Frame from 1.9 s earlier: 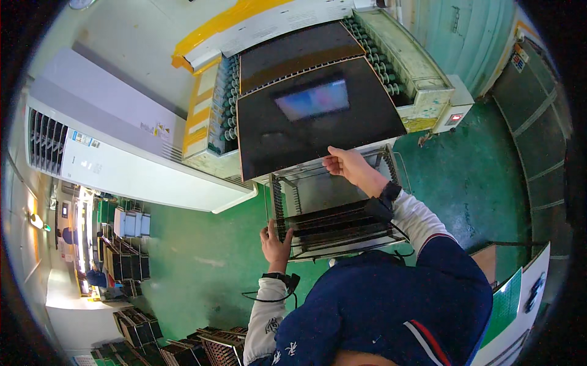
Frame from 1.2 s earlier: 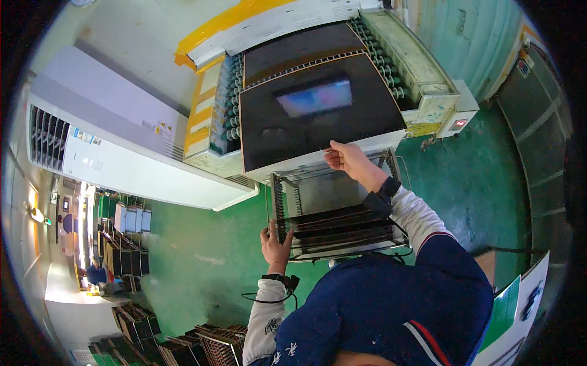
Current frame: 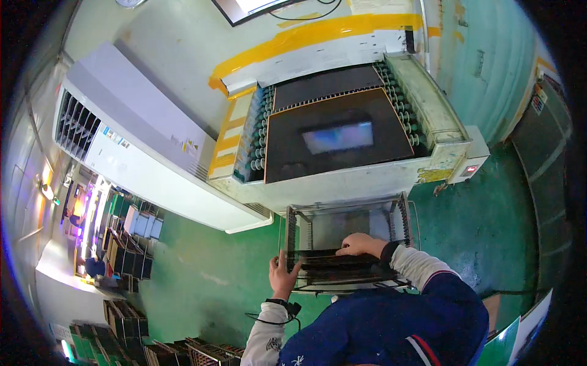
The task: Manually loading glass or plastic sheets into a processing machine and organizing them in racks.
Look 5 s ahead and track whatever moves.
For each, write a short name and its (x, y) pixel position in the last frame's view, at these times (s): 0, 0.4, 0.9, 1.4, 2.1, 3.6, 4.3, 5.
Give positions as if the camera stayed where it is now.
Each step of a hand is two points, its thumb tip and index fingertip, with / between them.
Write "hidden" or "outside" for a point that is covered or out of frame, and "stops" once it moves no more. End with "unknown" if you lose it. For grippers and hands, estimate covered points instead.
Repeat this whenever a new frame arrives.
black glossy sheet: (335, 253) (336, 250) (325, 254) (300, 228) (300, 215) (314, 182) (318, 165) (320, 153)
right hand: (335, 254)/(347, 251) (339, 247)/(348, 245) (344, 249)/(350, 245) (382, 182)/(387, 171) (381, 204)/(376, 205) (352, 212)/(348, 220) (348, 196)/(344, 203) (346, 184)/(343, 190)

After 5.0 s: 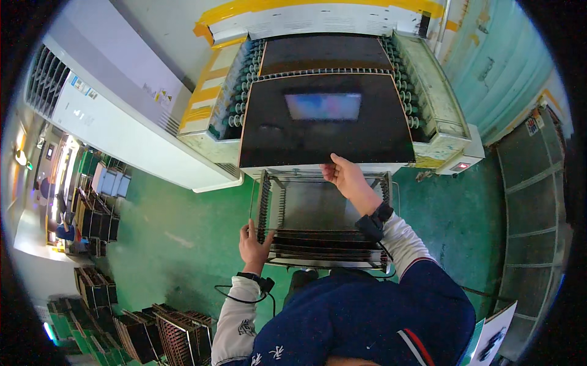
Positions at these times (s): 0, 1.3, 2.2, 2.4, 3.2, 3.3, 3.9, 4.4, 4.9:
black glossy sheet: (326, 116) (319, 64) stops
black glossy sheet: hidden (313, 233) (310, 228) (305, 230) (336, 124) (330, 128) (320, 161) (318, 158) (321, 146)
right hand: (333, 154)/(329, 160) (321, 226)/(325, 223) (326, 219)/(332, 217) (326, 221)/(334, 220) (404, 160)/(401, 145) (392, 165)/(390, 161) (356, 199)/(352, 202) (340, 205)/(332, 211) (338, 192)/(331, 198)

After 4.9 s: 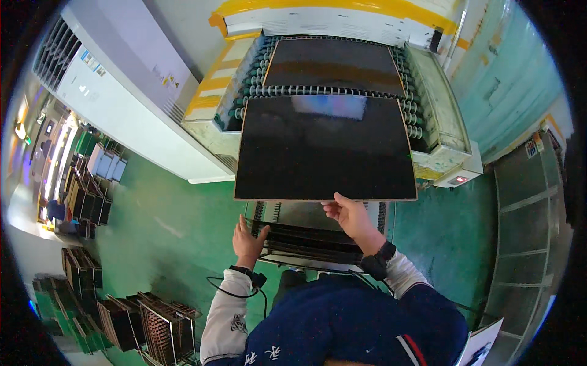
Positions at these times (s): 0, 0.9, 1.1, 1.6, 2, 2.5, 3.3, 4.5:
black glossy sheet: (326, 146) (336, 123) (335, 122) (334, 116) (315, 70) stops
black glossy sheet: hidden hidden hidden hidden hidden (303, 231) (314, 224) (336, 150)
left hand: (267, 229)/(240, 216) (266, 229)/(239, 216) (266, 229)/(239, 216) (266, 229)/(238, 217) (267, 228)/(238, 216) (269, 227)/(241, 216) (275, 233)/(253, 216) (300, 241)/(287, 224)
right hand: (337, 193)/(330, 200) (339, 166)/(332, 172) (339, 164)/(331, 171) (339, 156)/(331, 162) (317, 194)/(314, 195) (318, 229)/(320, 227) (326, 218)/(329, 216) (394, 161)/(393, 153)

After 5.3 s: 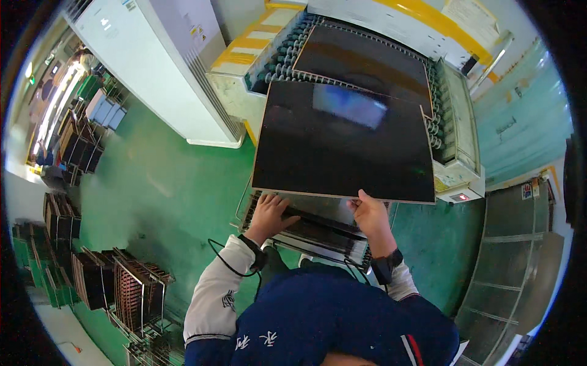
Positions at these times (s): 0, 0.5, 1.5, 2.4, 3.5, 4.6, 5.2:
black glossy sheet: (344, 139) (360, 132) (378, 114) (373, 103) (392, 60) stops
black glossy sheet: hidden hidden hidden hidden hidden (314, 221) (356, 124)
left hand: (297, 218)/(288, 199) (297, 217)/(288, 199) (295, 218)/(285, 201) (295, 217)/(286, 201) (297, 218)/(288, 199) (294, 230)/(287, 211) (296, 225)/(288, 209)
right hand: (362, 190)/(361, 189) (348, 189)/(344, 194) (359, 162)/(351, 167) (362, 147)/(356, 151) (329, 188)/(327, 187) (323, 222)/(327, 221) (418, 183)/(418, 193)

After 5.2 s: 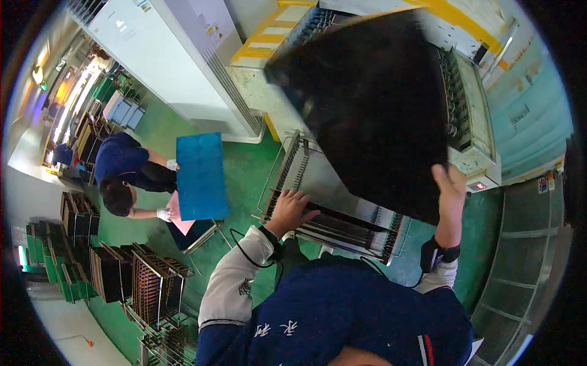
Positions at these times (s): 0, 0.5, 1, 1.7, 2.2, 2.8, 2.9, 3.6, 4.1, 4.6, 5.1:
black glossy sheet: (371, 110) (376, 130) (379, 139) (378, 126) (382, 114) (382, 105) (383, 103) (383, 96) (362, 91) stops
left hand: (317, 213)/(309, 198) (320, 212)/(315, 196) (317, 212)/(307, 199) (317, 210)/(306, 199) (316, 210)/(306, 198) (316, 209)/(305, 197) (315, 209)/(305, 197) (316, 211)/(307, 196) (319, 214)/(312, 192) (297, 200)/(281, 179) (289, 198)/(268, 181)
right hand: (434, 166)/(434, 176) (397, 189)/(396, 178) (383, 188)/(382, 183) (372, 174)/(360, 181) (373, 160)/(359, 169) (374, 148)/(363, 156) (374, 146)/(363, 155) (377, 136)/(367, 143) (380, 137)/(364, 144) (348, 213)/(349, 212) (347, 215)/(349, 213)

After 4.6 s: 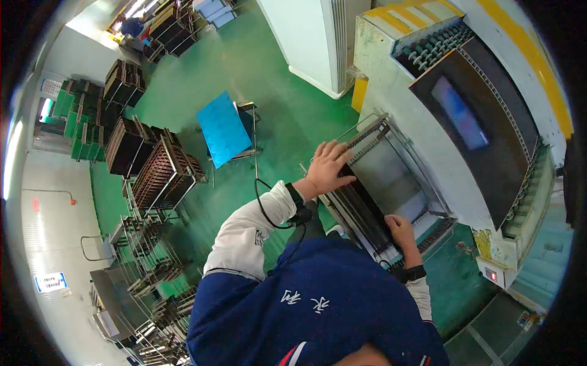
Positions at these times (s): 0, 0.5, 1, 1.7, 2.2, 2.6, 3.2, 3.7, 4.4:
black glossy sheet: (367, 199) (363, 195) (367, 194) (467, 165) (453, 177) (444, 175) (449, 164) (455, 158) (465, 149)
left hand: (353, 178)/(351, 150) (346, 171)/(336, 143) (344, 169)/(328, 145) (343, 163)/(327, 150) (340, 160)/(328, 149) stops
right hand: (386, 218)/(386, 218) (384, 220)/(386, 218) (393, 220)/(398, 222) (455, 236)/(458, 232) (425, 230)/(423, 227) (412, 219)/(405, 216) (419, 205)/(404, 201) (427, 196)/(413, 193) (442, 183)/(431, 181)

